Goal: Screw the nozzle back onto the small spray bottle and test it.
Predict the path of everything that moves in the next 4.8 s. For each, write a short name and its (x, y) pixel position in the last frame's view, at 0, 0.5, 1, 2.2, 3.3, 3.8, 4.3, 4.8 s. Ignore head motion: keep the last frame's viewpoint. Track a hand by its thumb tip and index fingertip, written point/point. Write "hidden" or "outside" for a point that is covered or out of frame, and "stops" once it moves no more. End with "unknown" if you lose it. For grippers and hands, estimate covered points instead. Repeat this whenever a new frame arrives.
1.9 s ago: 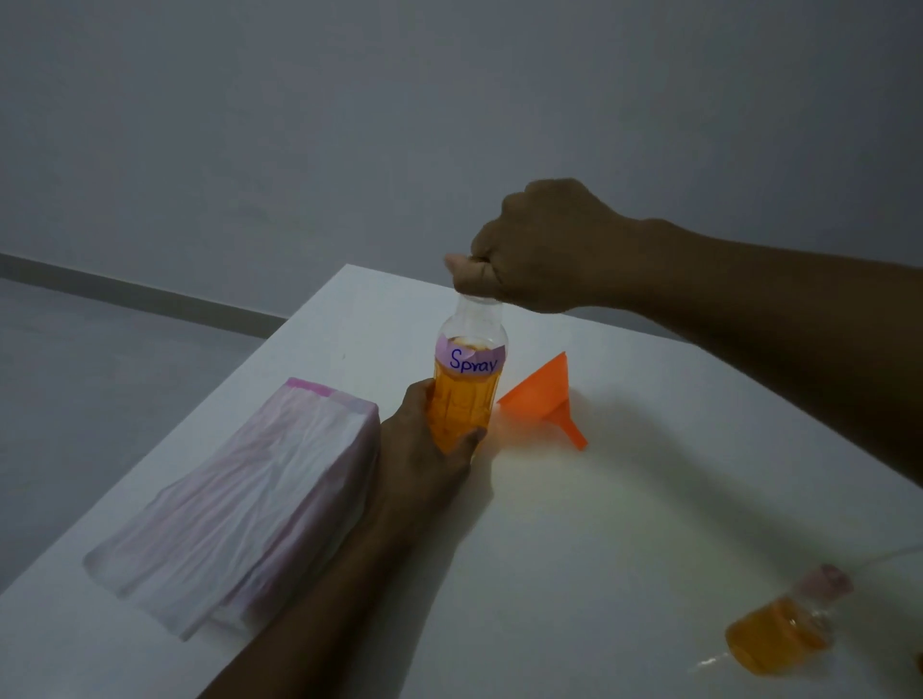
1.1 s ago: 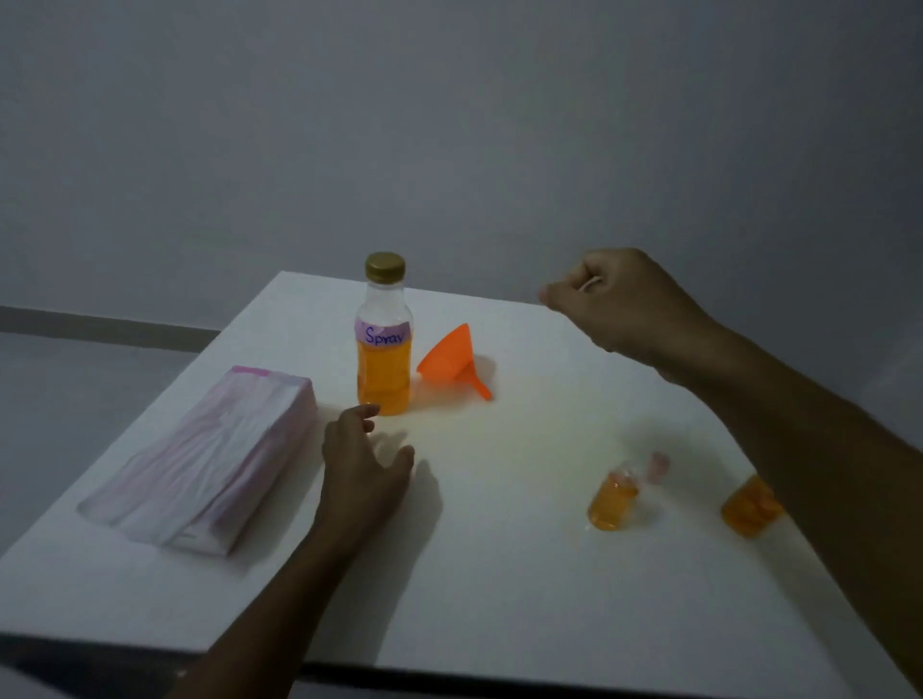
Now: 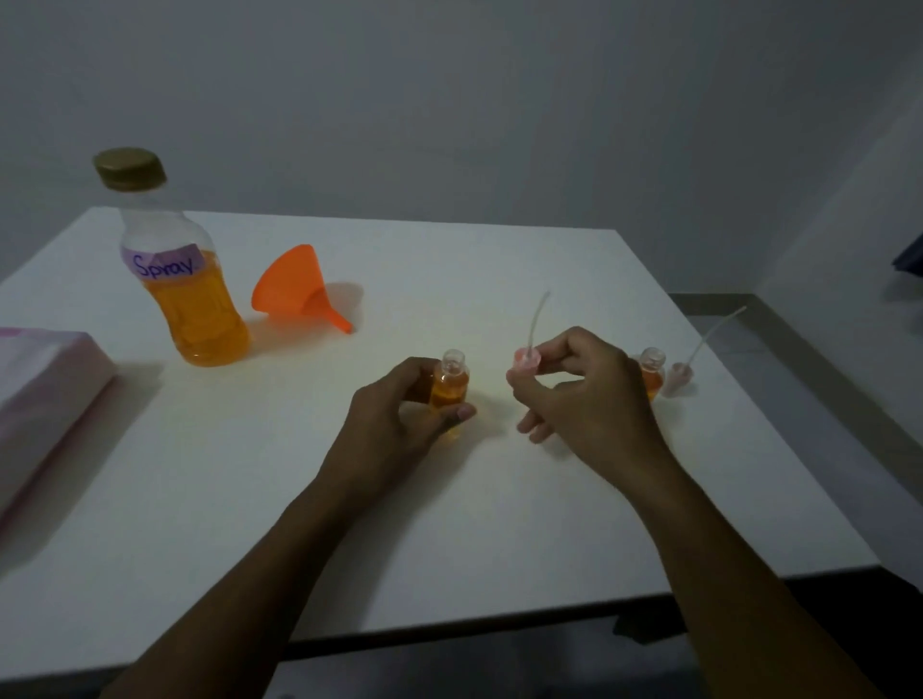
short small spray bottle: (448, 389) (417, 371) (428, 382) (464, 404) (471, 412) (471, 414) (475, 409) (477, 406)
pink spray nozzle with tube: (526, 362) (544, 364) (527, 348) (521, 383) (525, 395) (515, 396) (482, 375) (482, 371)
clear nozzle cover: hidden (556, 368) hidden (533, 378) (539, 388) (512, 373) (486, 359) (485, 358)
left hand: (471, 405)/(454, 374) (444, 384)/(418, 343) (456, 402)/(438, 362) (485, 419)/(480, 380) (493, 427)/(485, 387) (497, 423)/(485, 388) (501, 420)/(471, 384) (549, 475)/(541, 460)
right hand: (516, 359)/(531, 362) (533, 378)/(535, 341) (527, 370)/(520, 332) (509, 380)/(520, 383) (512, 404)/(517, 393) (499, 366)/(522, 413) (568, 427)/(586, 445) (679, 453)/(669, 450)

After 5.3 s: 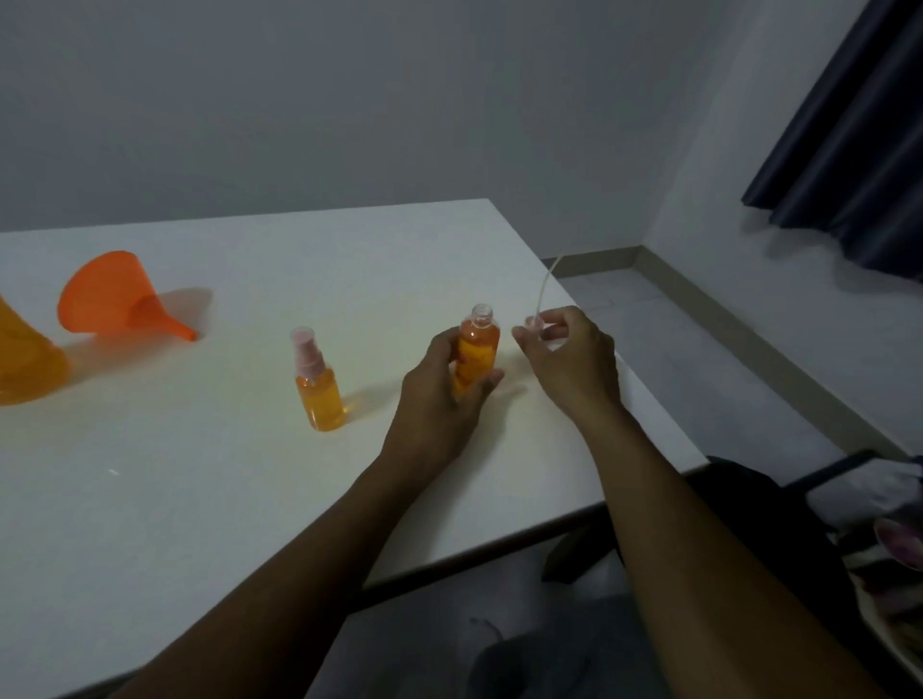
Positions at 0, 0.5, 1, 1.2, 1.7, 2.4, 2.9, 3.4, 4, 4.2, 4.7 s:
taller patterned spray bottle: (475, 355) (411, 410) (365, 426) (366, 426) (372, 429) (369, 420) (372, 414) (393, 424) (369, 407) (359, 400) (336, 413)
pale pink spray nozzle with long tube: (537, 327) (536, 316) (552, 316) (540, 321) (435, 382) (435, 377) (437, 374) (448, 400) (426, 368) (400, 360) (374, 356)
clear nozzle cover: hidden (555, 320) (570, 310) (559, 315) (451, 372) (451, 366) (451, 363) (446, 362) (440, 360) (416, 341) (477, 307)
left hand: (504, 373)/(470, 330) (429, 433)/(411, 382) (390, 444)/(372, 394) (389, 447)/(371, 395) (394, 445)/(383, 388) (392, 439)/(379, 382) (398, 434)/(387, 379) (410, 446)/(399, 393) (394, 433)/(370, 383) (391, 433)/(368, 361) (386, 441)/(365, 333)
right hand: (519, 324)/(544, 317) (515, 317)/(522, 305) (530, 331)/(532, 307) (514, 340)/(519, 310) (417, 401)/(413, 371) (420, 400)/(428, 350) (421, 396)/(422, 357) (418, 366)/(448, 388) (403, 370)/(412, 369) (407, 342)/(409, 335) (485, 297)/(477, 294)

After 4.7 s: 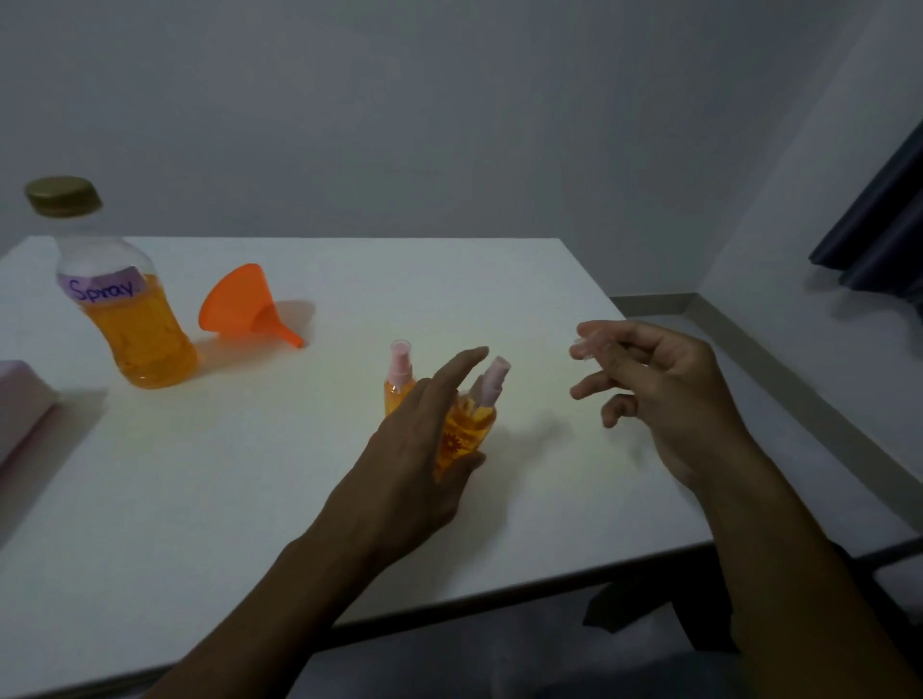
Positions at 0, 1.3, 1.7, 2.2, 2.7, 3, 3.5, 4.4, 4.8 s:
taller patterned spray bottle: (461, 431) hidden (477, 428) (443, 434) (405, 427) (357, 420) (115, 392) stops
pale pink spray nozzle with long tube: (492, 382) hidden (489, 383) (471, 382) (439, 386) (393, 370) (91, 324) (82, 333) (77, 337)
clear nozzle cover: (584, 346) (597, 351) (557, 359) (512, 361) (455, 369) (414, 352) (95, 309) (75, 318) (65, 322)
left hand: (492, 462)/(490, 361) (490, 414)/(495, 362) (506, 425)/(490, 357) (486, 444)/(476, 364) (445, 444)/(428, 391) (386, 418)/(374, 363) (126, 351)/(96, 323) (174, 354)/(97, 285) (407, 413)/(389, 360)
right hand: (595, 338)/(584, 334) (602, 343)/(598, 342) (560, 362)/(557, 339) (515, 365)/(510, 335) (460, 381)/(462, 350) (432, 372)/(427, 337) (391, 368)/(412, 336) (382, 364)/(402, 342) (386, 351)/(401, 333)

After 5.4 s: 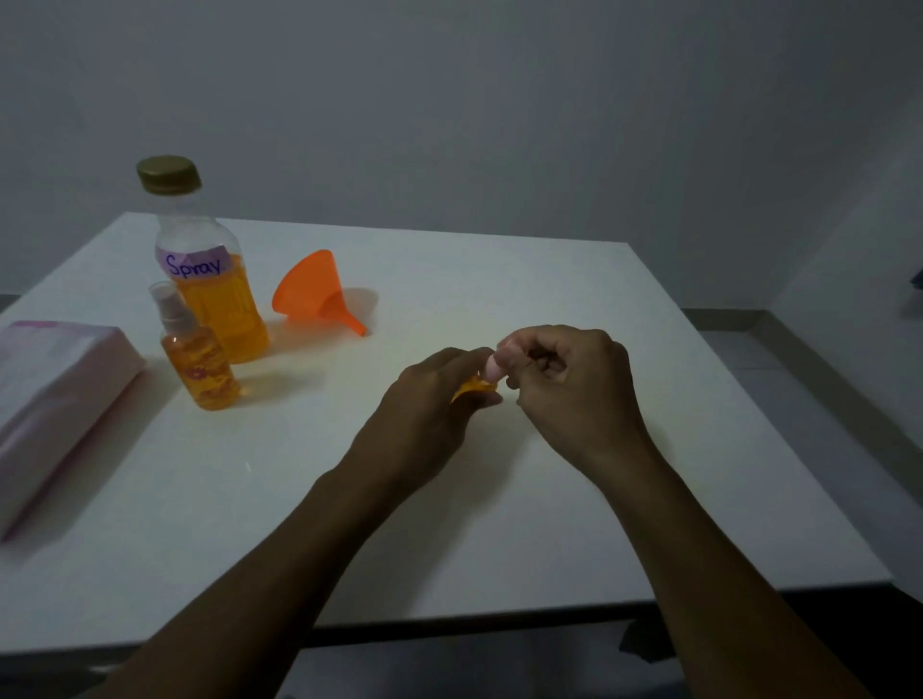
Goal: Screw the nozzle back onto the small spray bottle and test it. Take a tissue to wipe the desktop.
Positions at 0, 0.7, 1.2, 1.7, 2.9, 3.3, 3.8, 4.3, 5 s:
short small spray bottle: (473, 389) (462, 384) (467, 390) (457, 378) (442, 402) (423, 400) (342, 412) (175, 430) (180, 425)
pink spray nozzle with tube: (495, 369) (487, 344) (488, 352) (481, 336) (483, 371) (464, 371) (366, 369) (139, 380) (149, 379)
clear nozzle cover: (508, 353) (572, 346) (588, 348) (599, 345) (517, 349) (483, 357) (376, 355) (128, 364) (141, 364)
left hand: (497, 394)/(507, 361) (494, 365)/(495, 316) (494, 372)/(516, 329) (485, 354)/(497, 308) (475, 413)/(474, 369) (455, 409)/(451, 372) (356, 408)/(349, 341) (174, 409)/(149, 386) (181, 407)/(143, 356)
right hand: (508, 347)/(501, 358) (573, 345)/(575, 320) (593, 345)/(594, 322) (603, 345)/(605, 322) (519, 361)/(522, 324) (488, 364)/(481, 336) (429, 399)/(421, 362) (329, 524)/(317, 481) (325, 529)/(313, 483)

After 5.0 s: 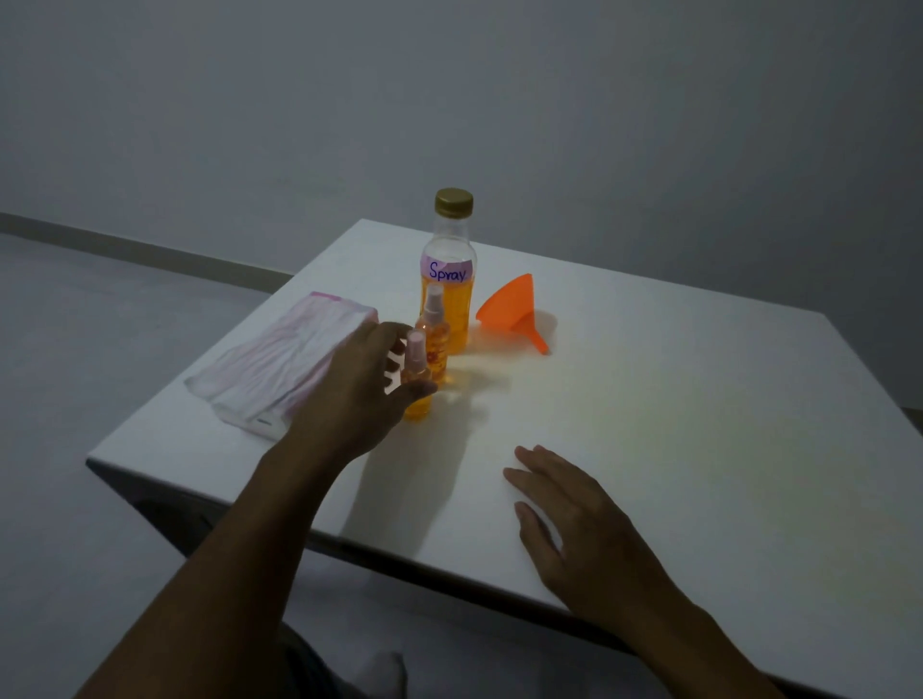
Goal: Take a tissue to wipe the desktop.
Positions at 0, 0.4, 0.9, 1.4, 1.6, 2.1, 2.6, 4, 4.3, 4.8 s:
white tissue sheet: (278, 360) (278, 360) (318, 351) (350, 353) (472, 453) (677, 503) (683, 500) (638, 401) (784, 439) hidden
left hand: (435, 380)/(415, 335) (325, 365)/(301, 335) (306, 346)/(305, 355) (361, 338)/(373, 327) (507, 418)/(538, 426) (637, 476)/(642, 456) (598, 399)/(603, 375) (533, 430)/(532, 400) (535, 430)/(535, 402) (538, 422)/(534, 395)
right hand: (522, 510)/(506, 469) (523, 510)/(510, 471) (524, 510)/(508, 469) (523, 505)/(512, 463) (584, 490)/(583, 394) (712, 493)/(705, 464) (699, 502)/(694, 443) (633, 448)/(616, 402) (809, 476)/(783, 429) (630, 446)/(606, 385)

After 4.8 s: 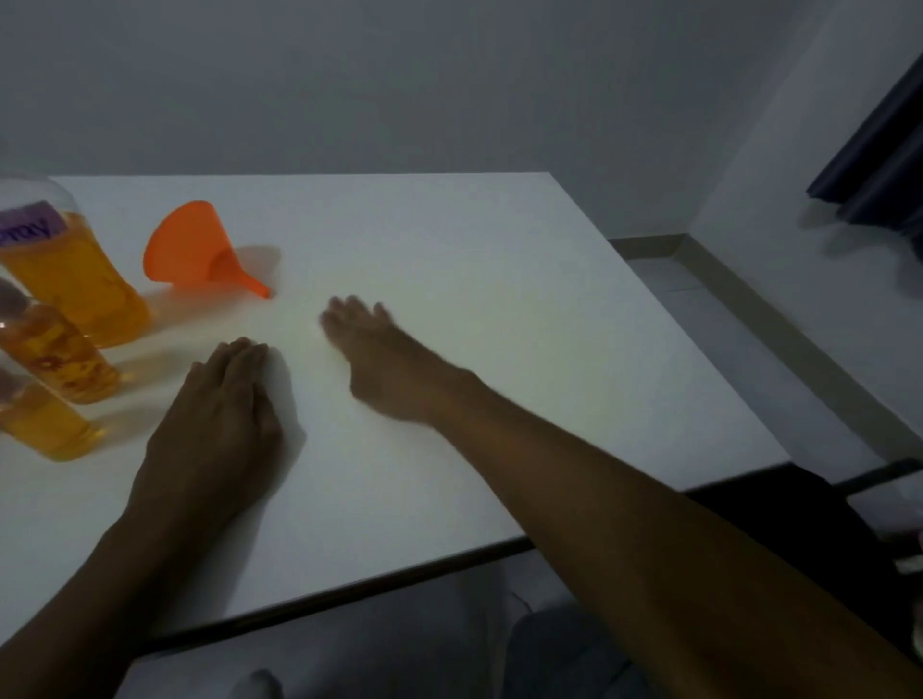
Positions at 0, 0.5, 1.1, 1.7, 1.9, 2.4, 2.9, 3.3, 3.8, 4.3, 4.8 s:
white tissue sheet: hidden hidden hidden hidden (385, 437) hidden hidden hidden (591, 400) (787, 508) hidden
left hand: (256, 389)/(253, 355) (267, 394)/(258, 348) (262, 395)/(254, 346) (262, 390)/(255, 342) (260, 392)/(254, 341) (263, 396)/(257, 347) (267, 392)/(257, 345) (264, 392)/(258, 346) (448, 425)/(442, 366) (647, 444)/(626, 404) (652, 448)/(630, 402)
right hand: (384, 369)/(341, 311) (599, 328)/(593, 281) (555, 365)/(500, 319) (414, 373)/(344, 326) (476, 435)/(388, 412) (497, 391)/(455, 330) (515, 300)/(520, 268) (393, 418)/(328, 356) (641, 385)/(596, 374) (810, 507)/(804, 471) (771, 555)/(766, 540)

